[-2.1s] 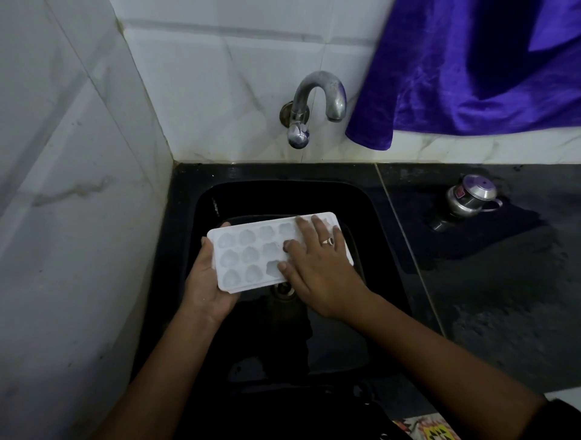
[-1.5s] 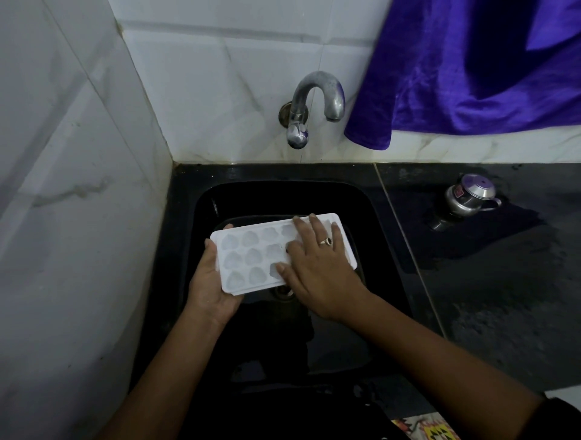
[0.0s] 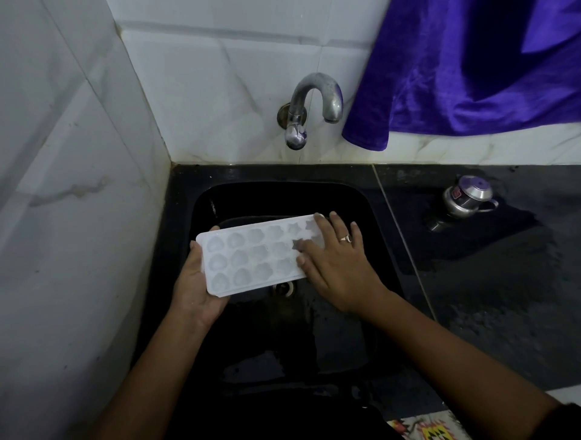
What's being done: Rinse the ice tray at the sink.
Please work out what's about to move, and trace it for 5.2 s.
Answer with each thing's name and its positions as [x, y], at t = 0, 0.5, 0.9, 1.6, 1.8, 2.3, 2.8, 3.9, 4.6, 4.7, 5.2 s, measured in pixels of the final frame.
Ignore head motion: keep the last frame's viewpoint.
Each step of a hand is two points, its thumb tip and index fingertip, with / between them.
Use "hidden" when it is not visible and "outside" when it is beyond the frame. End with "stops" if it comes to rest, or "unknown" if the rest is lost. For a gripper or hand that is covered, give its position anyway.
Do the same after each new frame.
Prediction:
white plastic ice tray: [268, 255] [270, 255] [270, 255] [270, 257] [272, 255] [262, 254] [272, 255] [256, 249] [262, 249] [271, 250] [261, 250]
left hand: [204, 238]/[231, 228] [201, 239]/[227, 227] [203, 237]/[231, 228] [202, 239]/[226, 230] [201, 238]/[227, 229] [201, 236]/[226, 229] [201, 237]/[227, 228] [192, 238]/[219, 230] [196, 236]/[222, 227] stops
right hand: [299, 254]/[303, 246] [300, 261]/[302, 248] [304, 253]/[305, 245] [314, 258]/[315, 246] [311, 252]/[317, 244] [315, 251]/[315, 240] [311, 254]/[316, 243] [316, 270]/[315, 246] [316, 260]/[320, 252] stops

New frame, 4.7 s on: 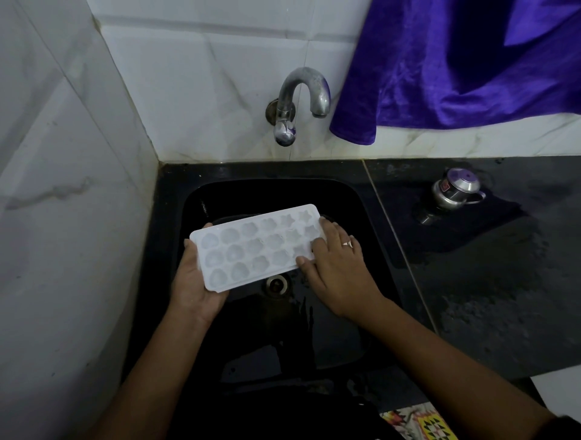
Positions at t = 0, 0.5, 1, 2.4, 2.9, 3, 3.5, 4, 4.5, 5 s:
right hand: [305, 256]/[313, 249] [309, 253]/[312, 245] [306, 262]/[309, 248] [293, 272]/[299, 257] [292, 265]/[302, 256] [291, 272]/[298, 257] [292, 262]/[302, 253] [301, 260]/[304, 249] [296, 266]/[301, 253] [287, 269]/[292, 258]

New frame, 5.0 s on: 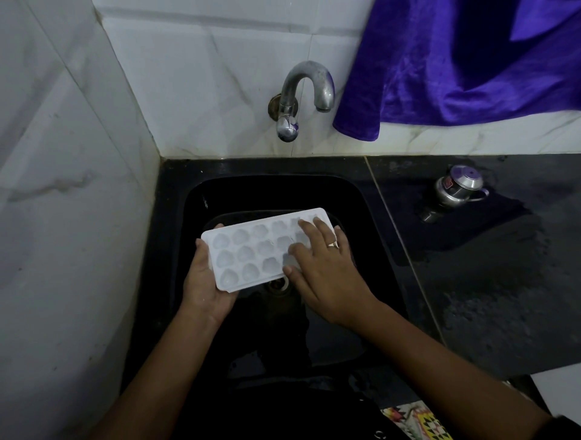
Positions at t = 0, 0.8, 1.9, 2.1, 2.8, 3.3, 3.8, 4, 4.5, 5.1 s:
left hand: [201, 237]/[226, 228] [201, 234]/[227, 223] [209, 232]/[233, 224] [209, 234]/[235, 225] [213, 233]/[238, 226] [210, 234]/[234, 227] [202, 235]/[227, 226] [200, 235]/[228, 225] [208, 235]/[233, 226] [207, 235]/[232, 226]
right hand: [290, 264]/[294, 254] [292, 271]/[292, 256] [289, 274]/[296, 260] [292, 268]/[298, 258] [287, 273]/[296, 263] [291, 268]/[296, 258] [288, 277]/[290, 259] [289, 269]/[288, 251] [280, 276]/[281, 263] [278, 277]/[281, 263]

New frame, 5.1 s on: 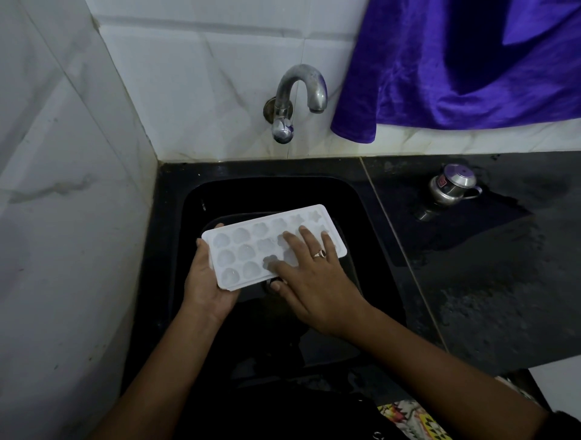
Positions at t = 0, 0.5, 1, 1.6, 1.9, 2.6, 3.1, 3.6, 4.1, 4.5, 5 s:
white plastic ice tray: [273, 247] [282, 249] [277, 246] [275, 248] [277, 246] [283, 248] [274, 247] [286, 249] [291, 254] [286, 253] [283, 252]
left hand: [205, 236]/[230, 227] [211, 238]/[235, 228] [208, 237]/[234, 227] [209, 237]/[233, 228] [208, 235]/[231, 228] [211, 239]/[234, 231] [205, 238]/[229, 231] [214, 237]/[245, 226] [220, 241]/[248, 230] [216, 240]/[245, 232] [214, 238]/[243, 228]
right hand: [276, 275]/[279, 263] [271, 280]/[279, 267] [276, 273]/[281, 262] [278, 275]/[281, 262] [279, 274]/[280, 260] [273, 275]/[282, 266] [280, 278]/[276, 259] [258, 292]/[263, 272] stops

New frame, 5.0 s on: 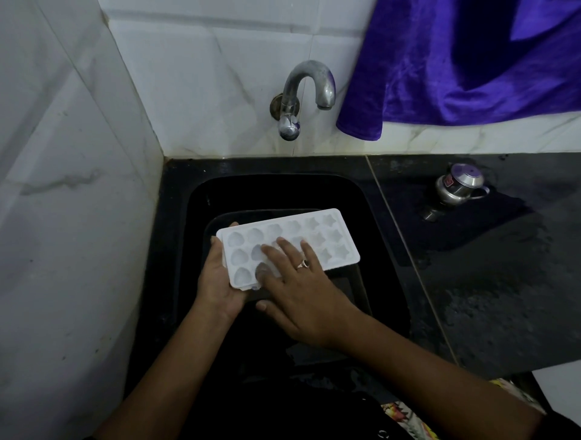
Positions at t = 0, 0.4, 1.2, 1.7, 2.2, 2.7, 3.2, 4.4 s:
white plastic ice tray: [288, 249] [292, 247] [295, 251] [290, 250] [291, 245] [306, 251] [309, 257] [302, 257]
left hand: [219, 234]/[248, 225] [221, 235]/[249, 226] [221, 236]/[248, 226] [219, 236]/[249, 226] [222, 232]/[256, 224] [233, 233]/[262, 227] [236, 238]/[264, 231] [232, 238]/[260, 232]
right hand: [264, 289]/[269, 271] [264, 283]/[271, 271] [261, 292]/[270, 275] [269, 290]/[272, 272] [273, 289]/[274, 268] [257, 301]/[259, 277] [257, 299]/[260, 281] [260, 295]/[259, 277]

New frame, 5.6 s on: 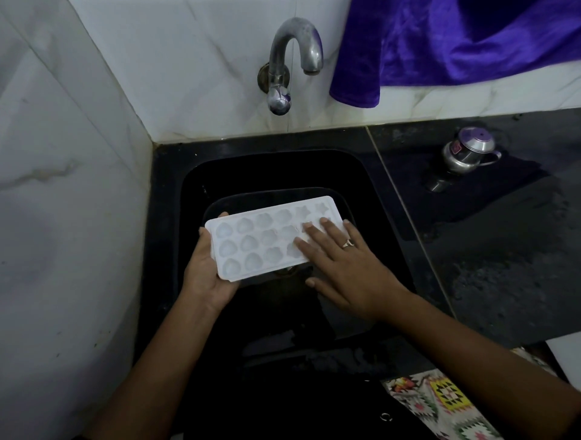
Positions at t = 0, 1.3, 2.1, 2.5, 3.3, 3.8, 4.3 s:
white plastic ice tray: [277, 238] [287, 212] [267, 198] [263, 204] [257, 200] [253, 188] [247, 183]
left hand: [208, 223]/[235, 216] [210, 197]/[235, 201] [205, 190]/[222, 182] [200, 197]/[218, 188] [198, 199]/[213, 188] [196, 188]/[217, 175] [190, 188]/[216, 176]
right hand: [312, 273]/[307, 232] [345, 178]/[335, 200] [299, 106]/[300, 115] [275, 91]/[279, 101] [306, 163]/[298, 170] [305, 153]/[298, 164] [303, 152]/[294, 158]

